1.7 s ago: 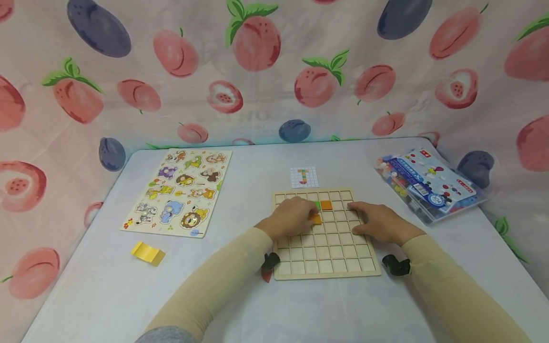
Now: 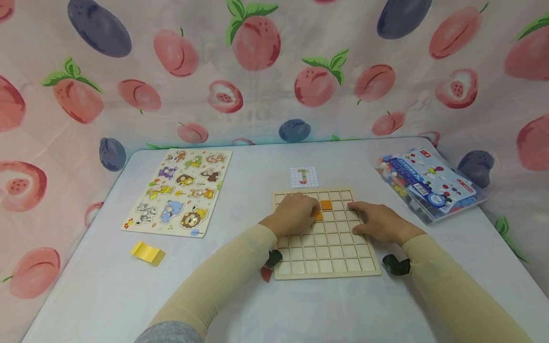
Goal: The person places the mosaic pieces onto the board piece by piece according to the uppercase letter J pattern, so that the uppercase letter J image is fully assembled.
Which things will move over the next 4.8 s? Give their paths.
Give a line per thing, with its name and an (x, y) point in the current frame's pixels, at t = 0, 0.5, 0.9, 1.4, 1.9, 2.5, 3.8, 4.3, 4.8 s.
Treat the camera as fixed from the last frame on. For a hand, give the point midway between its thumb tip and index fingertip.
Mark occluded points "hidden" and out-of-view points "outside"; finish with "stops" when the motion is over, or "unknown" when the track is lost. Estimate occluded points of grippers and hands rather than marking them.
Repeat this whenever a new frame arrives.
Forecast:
left hand: (318, 215) (318, 214) (314, 213) (291, 213) (267, 224) (264, 233) (259, 237) (258, 235) (257, 232)

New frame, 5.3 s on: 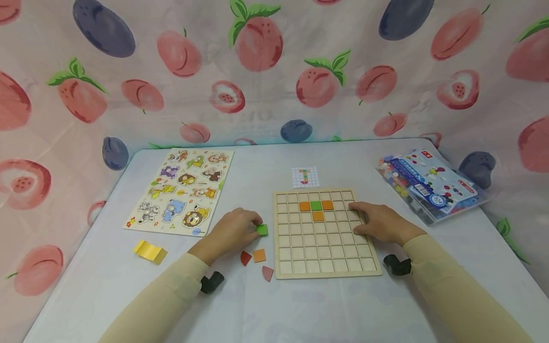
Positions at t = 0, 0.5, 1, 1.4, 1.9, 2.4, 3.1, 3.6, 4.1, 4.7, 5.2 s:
green square tile: (262, 230) (267, 229) (275, 228) (281, 228) (289, 227) (297, 227) (306, 228) (310, 229) (315, 229) stops
left hand: (261, 229) (267, 228) (275, 228) (282, 227) (290, 226) (298, 225) (307, 226) (311, 227) (314, 227) stops

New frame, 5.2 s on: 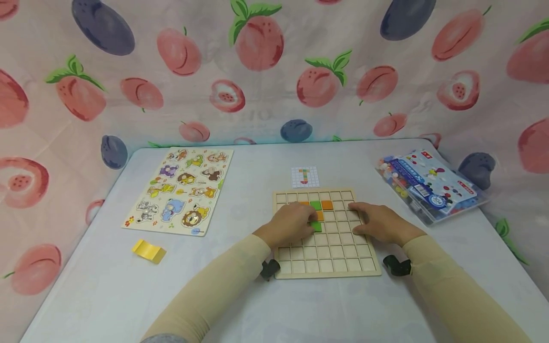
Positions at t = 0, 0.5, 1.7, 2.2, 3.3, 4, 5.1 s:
left hand: (315, 224) (316, 223) (319, 224) (319, 225) (319, 224) (317, 222) (292, 221)

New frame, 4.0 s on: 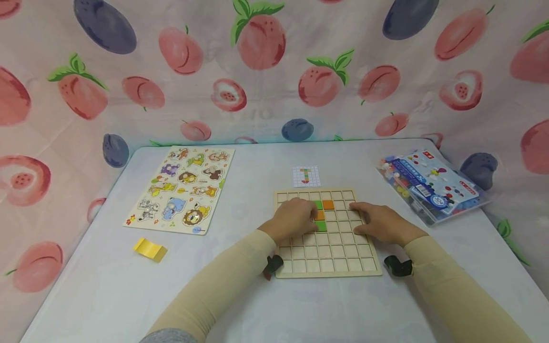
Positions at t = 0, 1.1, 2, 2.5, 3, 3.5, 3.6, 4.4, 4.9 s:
left hand: (318, 222) (293, 220) (274, 230) (269, 237) (267, 240) (266, 239) (266, 238) (264, 238) (262, 243)

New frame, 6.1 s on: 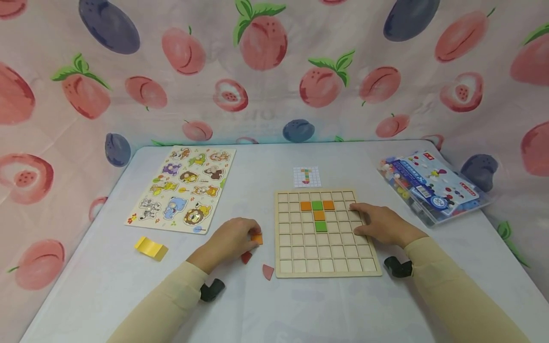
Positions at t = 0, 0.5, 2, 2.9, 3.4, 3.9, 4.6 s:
orange square tile: (256, 239) (259, 237) (269, 234) (287, 235) (295, 237) (302, 239) (305, 240)
left hand: (260, 240) (262, 238) (272, 235) (289, 236) (298, 237) (305, 239) (308, 240)

